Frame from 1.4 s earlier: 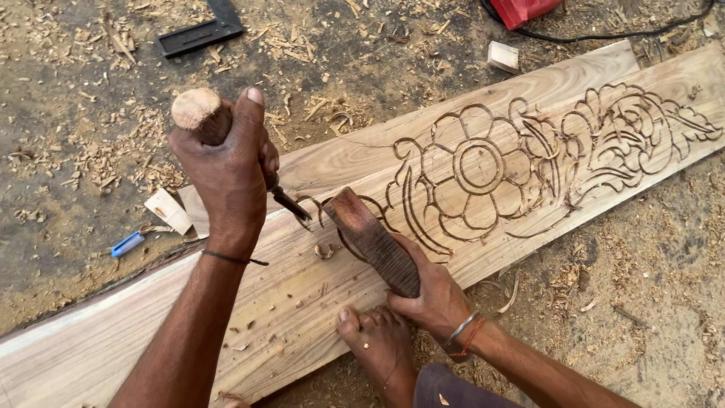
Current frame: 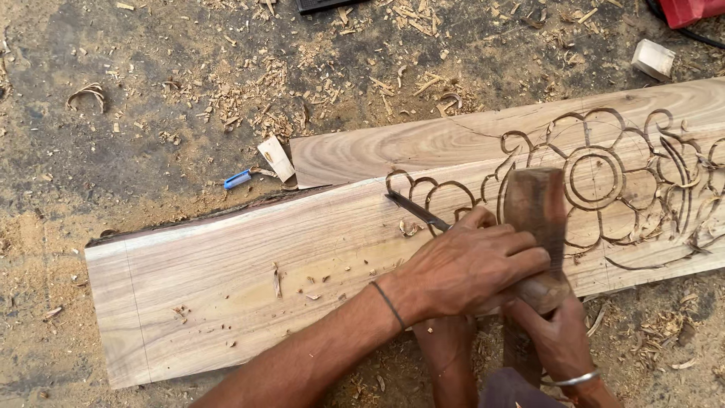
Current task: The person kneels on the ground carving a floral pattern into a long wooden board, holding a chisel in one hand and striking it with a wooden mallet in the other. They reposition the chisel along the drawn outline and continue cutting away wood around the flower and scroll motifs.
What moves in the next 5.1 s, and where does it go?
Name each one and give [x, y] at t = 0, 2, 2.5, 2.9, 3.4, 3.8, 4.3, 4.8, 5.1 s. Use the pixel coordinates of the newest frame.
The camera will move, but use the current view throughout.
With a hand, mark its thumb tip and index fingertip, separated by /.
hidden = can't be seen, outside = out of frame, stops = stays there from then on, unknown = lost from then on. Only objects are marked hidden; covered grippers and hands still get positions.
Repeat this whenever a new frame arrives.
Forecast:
wooden-handled chisel: [459, 236] hidden hidden hidden [481, 205] [483, 202] [483, 207] [477, 208] [472, 213]
dark wooden mallet: [534, 261] hidden hidden hidden [618, 316] [615, 278] [616, 342] [602, 277] [589, 279]

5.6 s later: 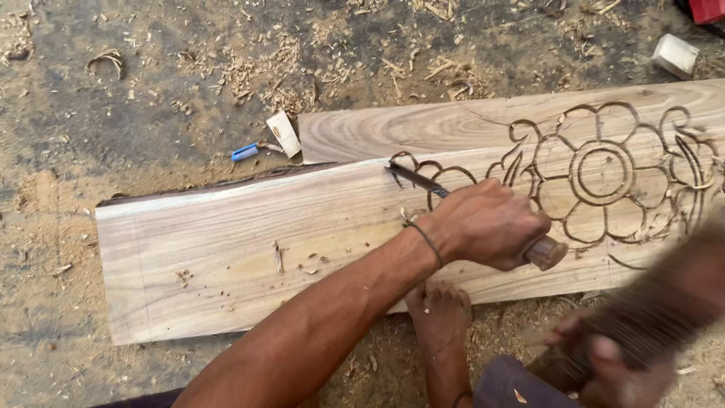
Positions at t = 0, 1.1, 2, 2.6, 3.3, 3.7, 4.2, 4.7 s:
wooden-handled chisel: [476, 211] [468, 207] [466, 202] [470, 198] [473, 192] [472, 185] [472, 178] [477, 162]
dark wooden mallet: [640, 317] [640, 358] [576, 274] [630, 289] [616, 263] [651, 285] [590, 237] [649, 232]
left hand: [515, 234]/[518, 234] [508, 238]/[507, 236] [518, 233]/[514, 227] [513, 223]/[512, 223] [516, 207]/[509, 214] [520, 196]/[515, 204] [525, 186]/[519, 185] [527, 161]/[523, 162]
right hand: [581, 334]/[584, 312] [596, 329]/[592, 310] [541, 317]/[557, 299] [587, 317]/[594, 296] [595, 301]/[587, 288] [644, 297]/[596, 288] [610, 277]/[602, 258] [637, 235]/[598, 237]

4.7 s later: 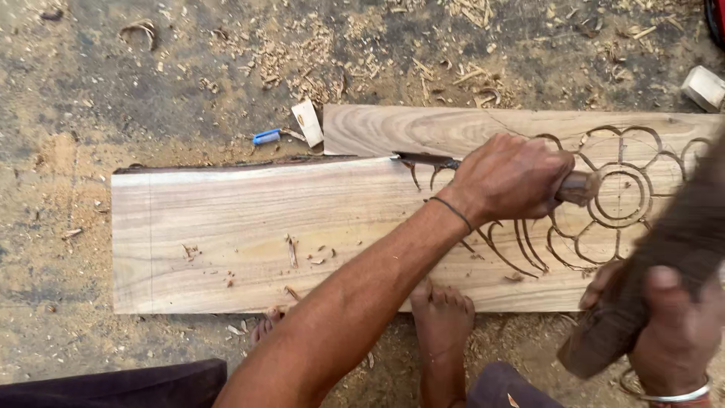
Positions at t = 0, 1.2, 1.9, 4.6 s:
wooden-handled chisel: [496, 173] [507, 146] [503, 132] hidden
dark wooden mallet: [668, 261] [657, 149] [659, 122] hidden
left hand: [548, 177]/[544, 178] [563, 127]/[556, 132] [568, 113]/[557, 112] [574, 84]/[560, 83]
right hand: [657, 262]/[614, 261] [542, 237]/[560, 230] [427, 305]/[436, 306] [441, 291]/[450, 285]

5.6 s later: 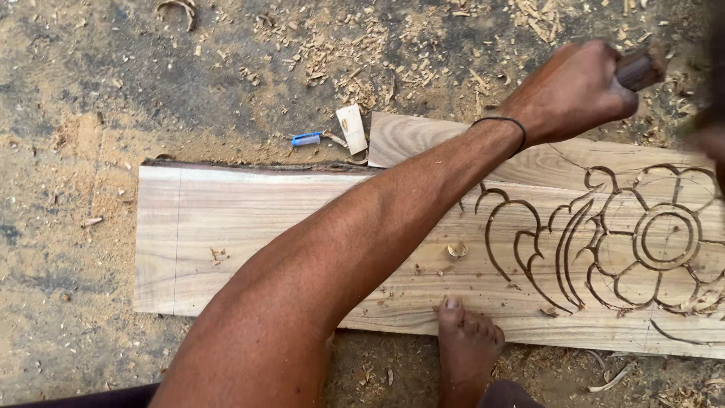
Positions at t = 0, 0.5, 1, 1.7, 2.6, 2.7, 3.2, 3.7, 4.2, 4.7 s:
wooden-handled chisel: [634, 73] [621, 78] [631, 80] [612, 68] [623, 114] [619, 122] [630, 151] [622, 193] [620, 194] [608, 208]
dark wooden mallet: [714, 91] [699, 87] [724, 211] outside [709, 185] [682, 153] [712, 307] [671, 242] [686, 348] [657, 267]
left hand: [611, 101]/[611, 82] [602, 116]/[594, 107] [606, 107]/[606, 90] [594, 98]/[589, 87] [593, 141]/[588, 132] [592, 143]/[583, 143] [595, 174]/[607, 157] [585, 207]/[587, 204] [582, 210]/[578, 205] [572, 219]/[568, 216]
right hand: [458, 305]/[459, 327] [639, 178]/[634, 179] [455, 288]/[465, 298] [440, 311]/[450, 318] [436, 311]/[443, 319] [434, 309]/[443, 320] [442, 304]/[453, 308] [622, 295]/[670, 269] [637, 301]/[695, 274] [609, 295]/[673, 253]

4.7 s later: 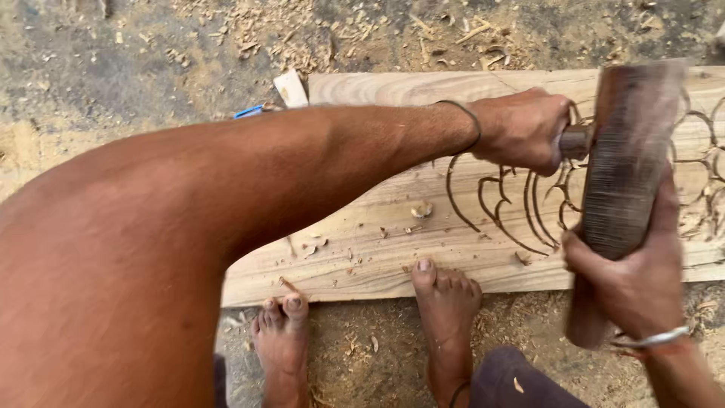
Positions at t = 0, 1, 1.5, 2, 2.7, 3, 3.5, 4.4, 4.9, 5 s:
wooden-handled chisel: [573, 142] [569, 159] [563, 158] [571, 133] [573, 94] [554, 90] [533, 89] [553, 93] [575, 64] [577, 61]
dark wooden mallet: [623, 193] [627, 220] [638, 193] [632, 241] [647, 223] [626, 130] [602, 117] [615, 122] [696, 108] [661, 163]
left hand: [539, 160]/[535, 156] [533, 169]/[531, 166] [525, 168]/[525, 170] [538, 147]/[540, 143] [551, 121]/[558, 97] [534, 113]/[528, 107] [524, 129]/[515, 117] [530, 136]/[529, 129] [540, 108]/[551, 93] [540, 103]/[547, 92]
right hand: [579, 230]/[640, 176] [597, 225]/[634, 208] [586, 246]/[637, 195] [627, 204]/[630, 202] [589, 189]/[629, 158] [582, 193]/[681, 84] [583, 197]/[666, 88] [575, 180]/[656, 97] [619, 136]/[644, 118] [606, 134]/[648, 90]

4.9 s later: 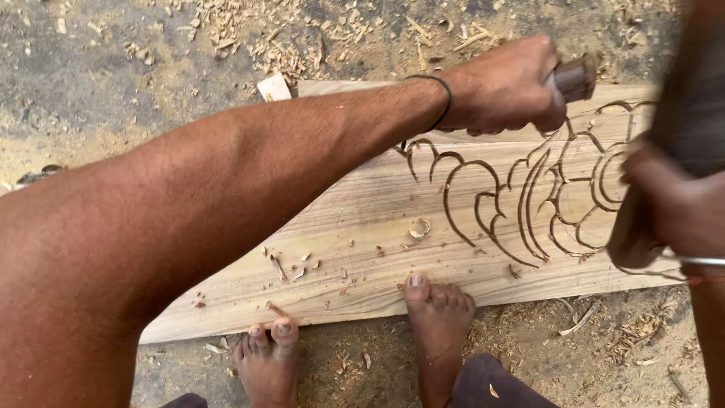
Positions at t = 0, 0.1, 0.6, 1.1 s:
wooden-handled chisel: [571, 80] [571, 78] [560, 47] [547, 12]
dark wooden mallet: [680, 130] [648, 183] [641, 85] [675, 135]
left hand: [535, 124]/[544, 107] [534, 118]/[539, 105] [533, 86]/[543, 71] [528, 60]/[517, 50]
right hand: [606, 153]/[630, 136] [596, 152]/[638, 111] [592, 130]/[632, 86] [597, 90]/[617, 85]

